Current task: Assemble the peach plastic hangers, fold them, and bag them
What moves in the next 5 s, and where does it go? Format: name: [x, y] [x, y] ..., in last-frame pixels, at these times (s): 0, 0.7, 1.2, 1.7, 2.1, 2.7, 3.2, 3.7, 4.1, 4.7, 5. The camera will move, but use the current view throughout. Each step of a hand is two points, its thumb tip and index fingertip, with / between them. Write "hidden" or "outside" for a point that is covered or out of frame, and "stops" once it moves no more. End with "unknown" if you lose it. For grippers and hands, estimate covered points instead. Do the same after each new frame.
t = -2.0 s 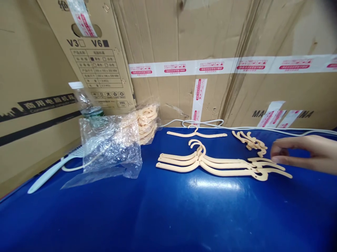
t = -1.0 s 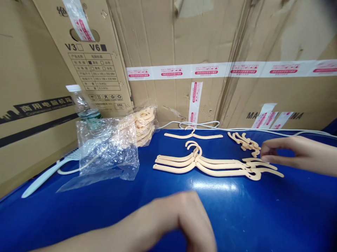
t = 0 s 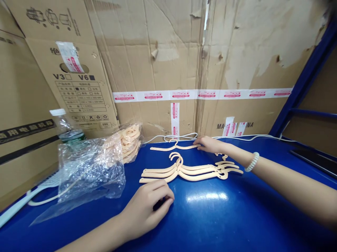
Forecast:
peach plastic hanger: [175, 146] [178, 148] [189, 141] [177, 156] [180, 161] [178, 163] [177, 163] [177, 162] [177, 162] [179, 165] [180, 166]
peach hanger end piece: hidden hidden hidden hidden hidden [224, 151] [223, 143] [224, 143] [225, 138] [220, 151] [219, 152]
left hand: [169, 198]/[174, 205] [168, 197]/[176, 200] [162, 182]/[170, 181] [161, 175]/[168, 167] [164, 178]/[171, 172] [164, 177]/[171, 169] [164, 177]/[169, 168] [164, 175]/[170, 168] [164, 175]/[169, 168] [164, 177]/[171, 172] [164, 178]/[170, 176]
right hand: [194, 149]/[192, 146] [196, 153]/[199, 152] [216, 149]/[220, 149] [210, 166]/[218, 167] [225, 142]/[227, 145] [228, 153]/[220, 152] [225, 144]/[224, 144] [226, 140]/[228, 138] [220, 151]/[218, 142] [216, 160]/[217, 162] [215, 162]/[218, 163]

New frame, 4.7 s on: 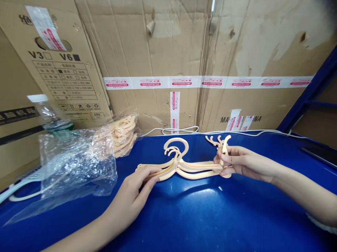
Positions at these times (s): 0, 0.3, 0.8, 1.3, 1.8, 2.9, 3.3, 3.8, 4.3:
peach plastic hanger: [176, 162] [177, 164] [179, 168] [175, 152] [170, 161] [174, 176] stops
peach hanger end piece: [225, 147] [223, 148] [224, 146] [228, 141] [226, 158] [232, 173] [232, 173] [232, 173] [235, 172]
bunch of peach hanger end pieces: [214, 141] [214, 141] [214, 141] [214, 141] [214, 141] [214, 141] [219, 146] [204, 142] [206, 140]
left hand: [158, 175]/[167, 169] [158, 177]/[166, 174] [158, 179]/[166, 175] [157, 175]/[161, 169] [148, 176]/[148, 180] [162, 199]/[173, 177] [165, 205]/[174, 181] [162, 204]/[173, 182] [159, 190]/[161, 166]
right hand: [220, 158]/[222, 160] [219, 160]/[223, 161] [215, 160]/[222, 161] [218, 150]/[218, 151] [231, 156]/[227, 156] [230, 150]/[217, 146] [233, 147]/[212, 143] [207, 140]/[199, 140] [188, 178]/[185, 154]

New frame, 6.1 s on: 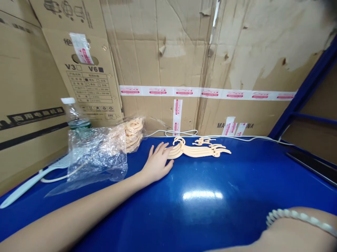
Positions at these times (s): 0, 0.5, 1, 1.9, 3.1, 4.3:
peach plastic hanger: [183, 153] [183, 153] [183, 153] [183, 153] [183, 153] [192, 145]
peach hanger end piece: hidden hidden [211, 136] [207, 136] [160, 153] [148, 148]
left hand: [171, 160]/[173, 148] [170, 160]/[173, 149] [177, 175]/[179, 178] [171, 177]/[178, 180] [166, 153]/[163, 160] [160, 150]/[155, 152]

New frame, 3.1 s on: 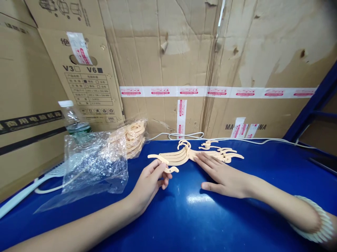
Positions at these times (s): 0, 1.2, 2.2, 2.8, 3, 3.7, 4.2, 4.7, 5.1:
peach plastic hanger: [189, 157] [199, 150] [205, 154] [199, 161] [198, 160] [198, 150] [205, 139] [197, 162] [195, 168]
peach hanger end piece: [231, 156] [237, 158] [233, 152] [236, 157] [237, 162] [242, 167] [251, 167] [253, 171] [249, 169]
peach hanger end piece: [163, 162] [150, 155] [154, 155] [150, 156] [149, 156] [145, 160] [148, 148] [147, 172] [147, 175]
left hand: [171, 161]/[168, 170] [163, 158]/[158, 160] [165, 162]/[159, 166] [162, 164]/[153, 164] [161, 164]/[153, 163] [163, 164]/[155, 164] [178, 186]/[181, 192] [183, 208]/[191, 207] [182, 208]/[192, 206]
right hand: [199, 186]/[193, 158] [207, 155]/[205, 154] [211, 157]/[205, 158] [208, 164]/[199, 164] [206, 165]/[199, 163] [206, 161]/[200, 149] [212, 153]/[208, 140] [207, 172]/[205, 172] [206, 174]/[206, 177]

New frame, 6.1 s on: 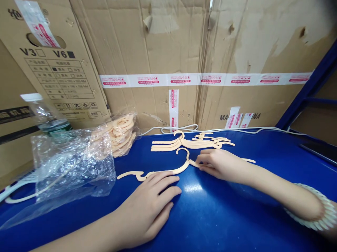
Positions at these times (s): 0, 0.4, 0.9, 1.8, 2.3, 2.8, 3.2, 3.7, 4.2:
peach hanger end piece: [201, 136] [201, 136] [201, 136] [201, 136] [201, 136] [201, 136] [201, 136] [200, 136] [199, 128]
right hand: [201, 166]/[200, 170] [207, 168]/[202, 171] [206, 167]/[202, 171] [208, 168]/[200, 171] [208, 168]/[205, 172] [208, 168]/[205, 172] [209, 169]/[202, 172] [204, 136]/[198, 135] [199, 130]/[197, 134]

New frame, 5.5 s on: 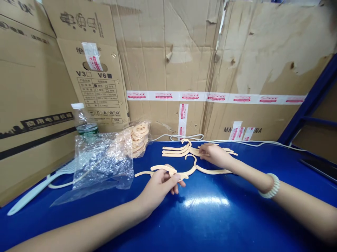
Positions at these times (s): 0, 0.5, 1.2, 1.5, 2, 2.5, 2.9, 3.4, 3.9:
peach plastic hanger: [189, 151] [197, 138] [213, 164] [214, 164] [214, 168] [213, 168] [212, 169] [206, 175] [202, 161]
peach hanger end piece: [167, 169] [165, 160] [152, 158] [154, 161] [156, 161] [155, 161] [156, 160] [152, 161] [150, 163]
left hand: [184, 172]/[178, 179] [181, 167]/[176, 170] [167, 166]/[165, 169] [166, 166]/[164, 172] [167, 167]/[163, 172] [166, 167]/[163, 172] [168, 167]/[165, 174] [167, 169]/[158, 174] [167, 166]/[158, 172]
right hand: [202, 155]/[200, 155] [207, 147]/[206, 144] [219, 169]/[214, 167] [220, 168]/[215, 166] [222, 171]/[215, 169] [223, 172]/[215, 169] [221, 173]/[215, 171] [218, 180]/[210, 177] [215, 176]/[208, 168]

